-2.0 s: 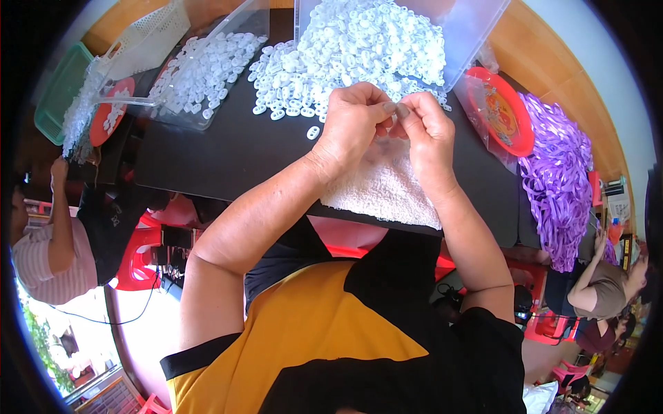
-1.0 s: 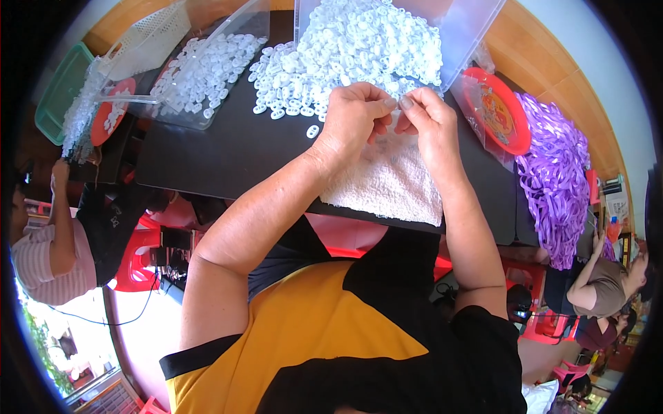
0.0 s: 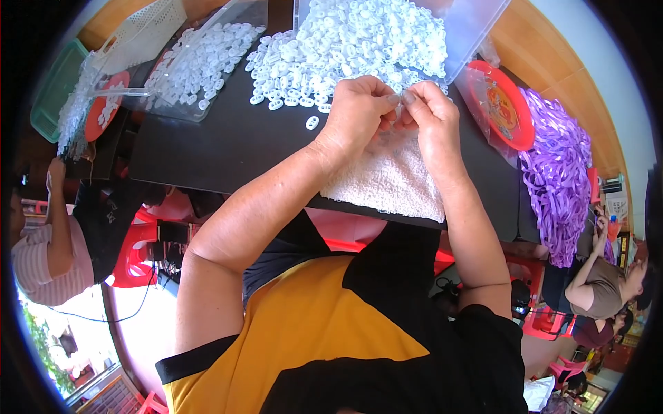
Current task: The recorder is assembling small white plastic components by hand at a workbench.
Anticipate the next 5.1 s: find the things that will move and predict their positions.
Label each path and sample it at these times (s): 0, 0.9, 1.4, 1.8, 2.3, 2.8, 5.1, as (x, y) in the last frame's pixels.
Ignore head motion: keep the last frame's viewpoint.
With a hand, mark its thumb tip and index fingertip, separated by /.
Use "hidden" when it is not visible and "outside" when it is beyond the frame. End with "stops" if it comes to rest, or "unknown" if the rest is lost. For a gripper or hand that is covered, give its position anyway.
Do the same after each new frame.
clear plastic strip: (400, 100) hidden hidden hidden hidden (412, 107) (416, 110)
left hand: (399, 98)/(396, 104) (411, 95)/(409, 95) (392, 86)/(392, 87) (391, 86)/(393, 88) (403, 100)/(405, 104) (408, 106)/(405, 109) (402, 107)/(399, 109)
right hand: (405, 93)/(402, 100) (343, 87)/(343, 82) (329, 117)/(324, 109) (332, 114)/(327, 115) (316, 85)/(300, 80) (424, 120)/(420, 115) (425, 132)/(431, 126)

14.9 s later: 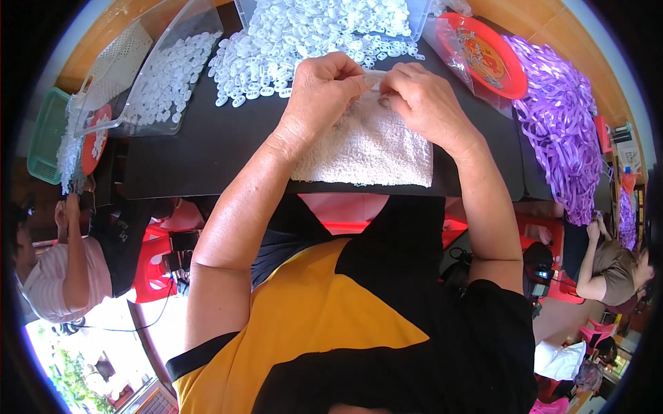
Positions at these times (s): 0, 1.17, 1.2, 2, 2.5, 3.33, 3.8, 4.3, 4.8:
clear plastic strip: (375, 75) (380, 79) (381, 76) (365, 64) (368, 70) (370, 71) (378, 73) (376, 72) (372, 69)
white oval plastic piece: hidden hidden hidden (373, 84) (367, 113) stops
left hand: (364, 81)/(363, 81) (377, 81)/(373, 86) (378, 82)/(374, 87) (362, 65)/(361, 73) (354, 65)/(353, 70) (358, 68)/(355, 73) (366, 69)/(367, 76) stops
right hand: (389, 97)/(394, 92) (388, 92)/(387, 83) (387, 92)/(386, 84) (376, 62)/(372, 59) (384, 71)/(382, 65) (386, 85)/(387, 78) (383, 74)/(386, 72) (381, 70)/(384, 69) (379, 69)/(379, 67)

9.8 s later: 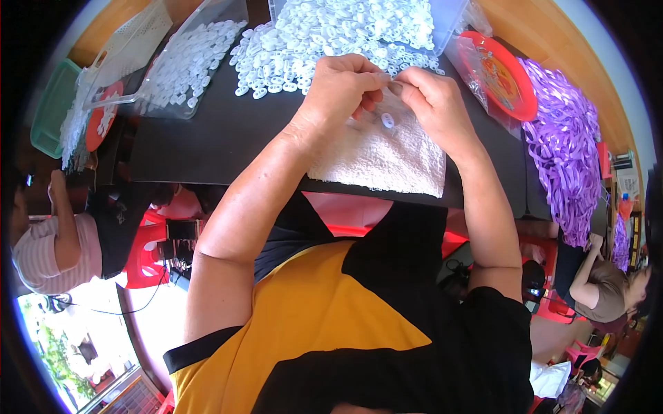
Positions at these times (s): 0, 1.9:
right hand: (400, 88)/(401, 88) (409, 68)/(409, 72)

